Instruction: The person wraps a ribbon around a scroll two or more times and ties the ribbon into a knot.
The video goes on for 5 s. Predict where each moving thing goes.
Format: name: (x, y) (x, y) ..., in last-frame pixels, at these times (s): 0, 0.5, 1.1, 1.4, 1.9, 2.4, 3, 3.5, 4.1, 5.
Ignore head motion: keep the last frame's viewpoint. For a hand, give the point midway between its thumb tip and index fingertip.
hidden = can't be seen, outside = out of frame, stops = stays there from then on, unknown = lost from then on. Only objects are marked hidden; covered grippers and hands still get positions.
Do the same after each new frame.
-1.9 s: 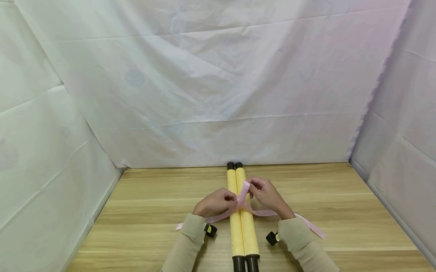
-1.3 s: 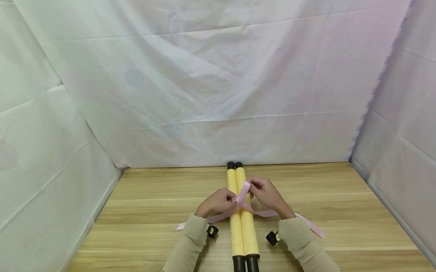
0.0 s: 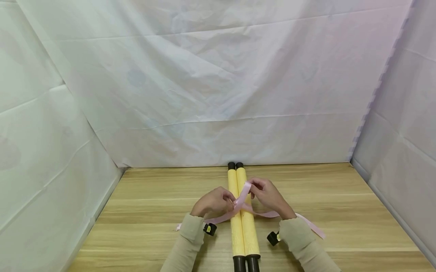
left hand: (234, 208) (228, 206) (232, 200) (231, 196) (228, 191) (228, 189) (230, 192) (230, 205) (226, 202) (217, 206)

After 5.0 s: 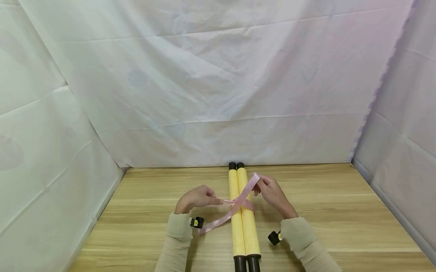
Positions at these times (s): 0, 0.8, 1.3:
left hand: (218, 206) (212, 195) unknown

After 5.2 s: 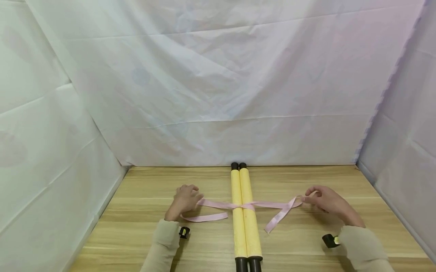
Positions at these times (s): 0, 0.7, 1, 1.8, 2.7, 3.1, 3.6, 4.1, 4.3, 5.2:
left hand: (201, 194) (229, 201) (227, 208) (226, 207) (223, 210) (225, 212) (235, 209) (240, 202) stops
right hand: (304, 198) (256, 192) (251, 198) (259, 207) (261, 209) stops

